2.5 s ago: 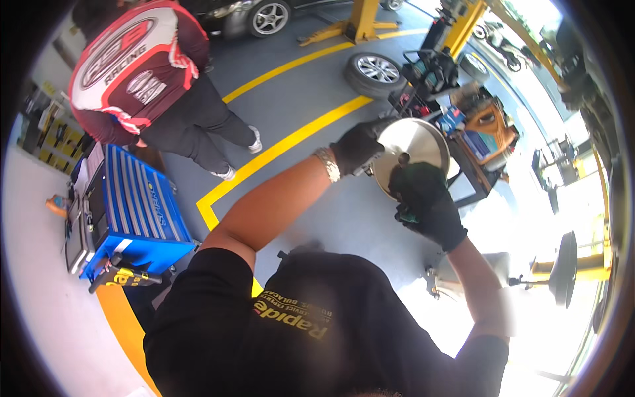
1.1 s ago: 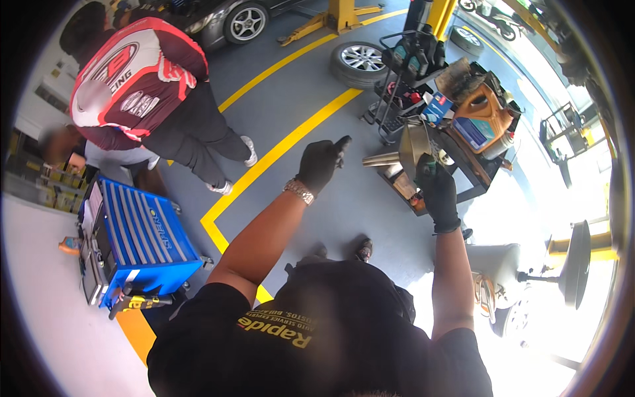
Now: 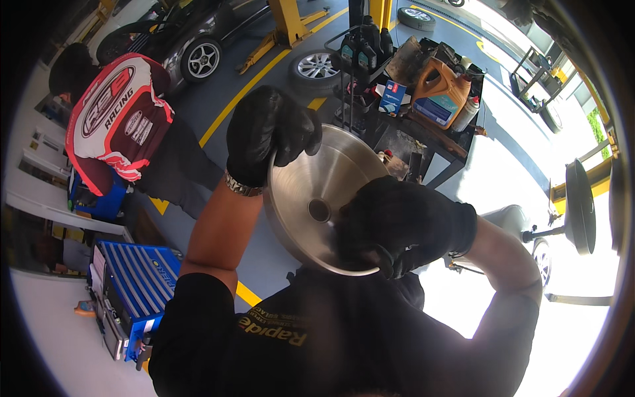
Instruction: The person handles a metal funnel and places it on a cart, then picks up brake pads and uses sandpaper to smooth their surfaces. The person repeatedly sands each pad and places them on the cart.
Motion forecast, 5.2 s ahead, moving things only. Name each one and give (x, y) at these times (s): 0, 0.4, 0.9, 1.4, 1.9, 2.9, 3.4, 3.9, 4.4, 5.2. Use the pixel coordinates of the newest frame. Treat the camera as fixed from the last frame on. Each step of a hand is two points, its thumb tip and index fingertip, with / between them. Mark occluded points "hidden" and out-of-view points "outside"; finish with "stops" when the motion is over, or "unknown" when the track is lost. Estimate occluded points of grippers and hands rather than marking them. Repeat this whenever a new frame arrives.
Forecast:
metal funnel: (325, 198) (317, 233) (362, 146) (358, 149) (351, 198) (386, 199) (396, 128) (478, 107) (422, 85) (397, 109)
dark green rag: (362, 233) (357, 210) (379, 188) (337, 200) (388, 142) (381, 180) (442, 177) hidden hidden hidden
left hand: (257, 93)/(291, 131) (251, 84)/(305, 112) (282, 142)/(305, 118) (354, 164)/(348, 134) (334, 154)/(359, 139) (386, 183)/(399, 164) (408, 146)/(410, 135) (429, 110)/(438, 106) (400, 84)/(394, 58) (374, 85)/(393, 92)
right hand: (380, 265)/(356, 240) (361, 195)/(330, 188) (367, 216)/(367, 189) (328, 236)/(337, 193) (401, 183)/(376, 160) (379, 198)/(382, 174) (460, 174)/(452, 161) (453, 138)/(457, 125) (439, 90)/(428, 78) (416, 111)/(423, 97)

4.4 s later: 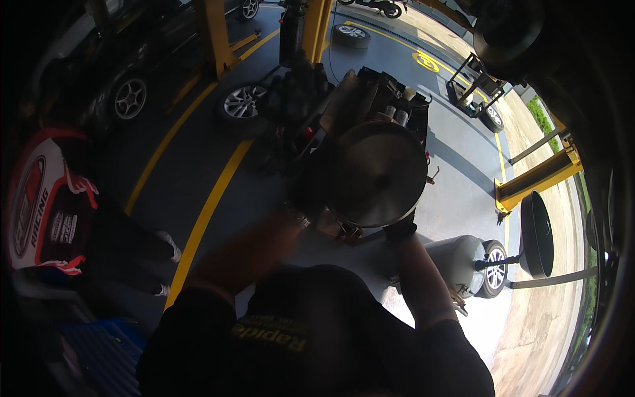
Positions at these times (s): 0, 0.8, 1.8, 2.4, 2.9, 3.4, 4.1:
metal funnel: (375, 176) (342, 210) (323, 240) (319, 240) (334, 239) (322, 230) (323, 207)
dark green rag: hidden hidden (374, 217) (353, 264) (364, 231) (356, 249) (358, 230)
left hand: (346, 171)/(340, 138) (313, 167)/(336, 172) (319, 215)/(327, 200) (310, 210)/(318, 200) (312, 220)/(317, 208) (305, 223)/(301, 221) (347, 227)/(348, 213)
right hand: (395, 181)/(382, 160) (364, 206)/(374, 187) (364, 238)/(367, 219) (357, 247)/(348, 245) (357, 222)/(361, 224) (359, 236)/(357, 239) (362, 231)/(365, 220)

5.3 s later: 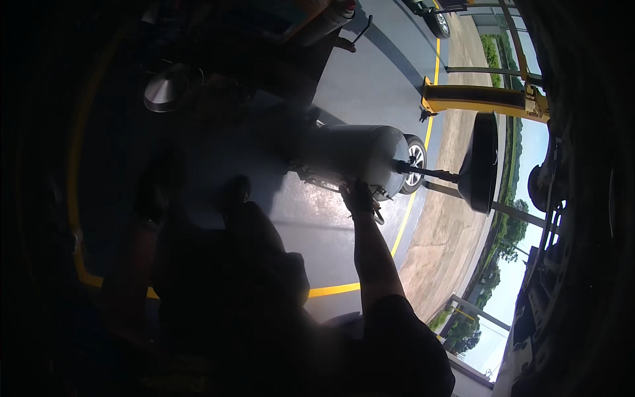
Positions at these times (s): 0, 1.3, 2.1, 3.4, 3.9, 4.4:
dark green rag: hidden hidden outside (278, 131) (277, 126) (275, 132)
right hand: (327, 190)/(335, 181) (175, 76)/(171, 77) (175, 14)/(201, 3) (298, 114)/(303, 118) (299, 111)/(301, 109) (300, 128)/(307, 125)

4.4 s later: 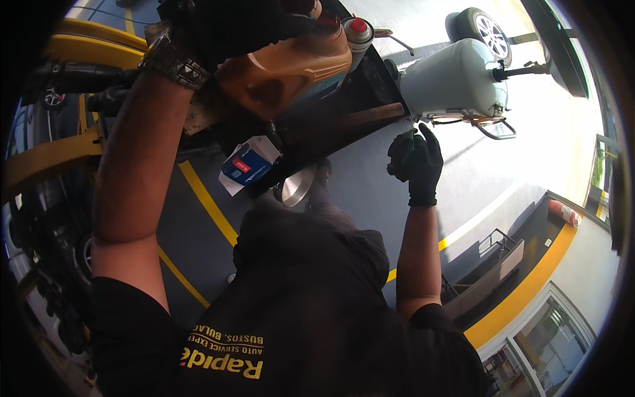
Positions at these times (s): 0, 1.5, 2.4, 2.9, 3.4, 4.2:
dark green rag: (403, 154) (383, 171) (382, 167) (377, 157) (378, 95) (336, 61)
orange oil jug: (288, 67) (288, 67) (288, 67) (288, 67) (288, 66) (270, 84)
orange jug cap: (301, 8) hidden hidden hidden (299, 43) (299, 43)
left hand: (317, 36)/(317, 0) (330, 37)/(327, 9) (337, 43)/(318, 25) (334, 39)/(324, 27) (262, 88)/(245, 59) (258, 100)/(258, 62)
right hand: (419, 140)/(419, 127) (396, 158)/(388, 148) (389, 158)/(388, 143) (362, 165)/(365, 145) (382, 110)/(394, 88) (310, 62)/(336, 37)

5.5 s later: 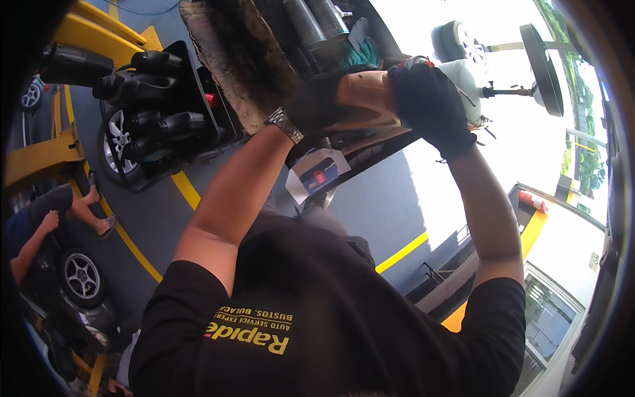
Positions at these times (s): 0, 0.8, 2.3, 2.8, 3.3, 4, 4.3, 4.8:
dark green rag: (409, 77) (355, 83) (326, 102) hidden hidden (312, 79) hidden hidden
orange oil jug: (365, 99) (395, 105) (374, 100) (362, 86) (363, 92) (372, 111) (375, 110) (450, 121)
orange jug cap: (437, 90) (437, 90) hidden hidden hidden (418, 73) (414, 71) (453, 206)
left hand: (360, 112)/(366, 73) (356, 99)/(357, 66) (339, 109)/(335, 87) (354, 81)/(340, 66) (362, 95)/(340, 78) (331, 71)/(311, 54) (350, 78)/(323, 48) (424, 92)/(412, 44)
right hand: (406, 94)/(398, 77) (358, 89)/(358, 68) (414, 66)/(408, 60) (361, 53)/(353, 43) (379, 56)/(374, 48) (396, 71)/(403, 58) (393, 73)/(402, 56) (496, 107)/(504, 80)

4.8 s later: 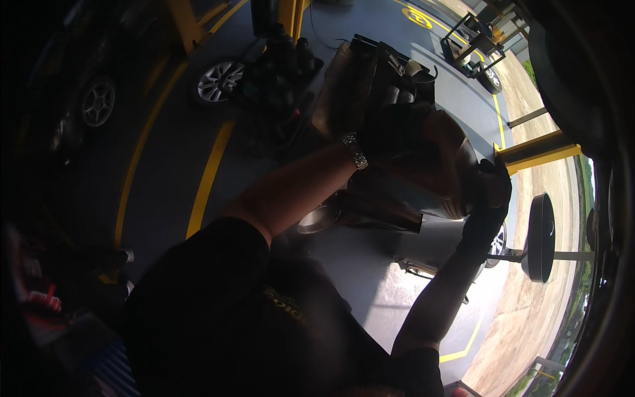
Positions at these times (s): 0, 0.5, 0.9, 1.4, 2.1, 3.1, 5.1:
orange oil jug: (432, 164) (344, 344) outside outside (228, 392) outside hidden
orange jug cap: (408, 239) (351, 361) outside outside (218, 381) hidden hidden
left hand: (423, 143)/(428, 111) (340, 302)/(361, 273) (239, 393)/outside (214, 391)/(215, 385) (216, 370)/(220, 369) (185, 314)/(198, 297) (304, 169)/(312, 168)
right hand: (470, 175)/(483, 162) (339, 356)/(364, 358) outside outside (198, 290)/(200, 282) (187, 319)/(169, 302) (320, 179)/(339, 167)

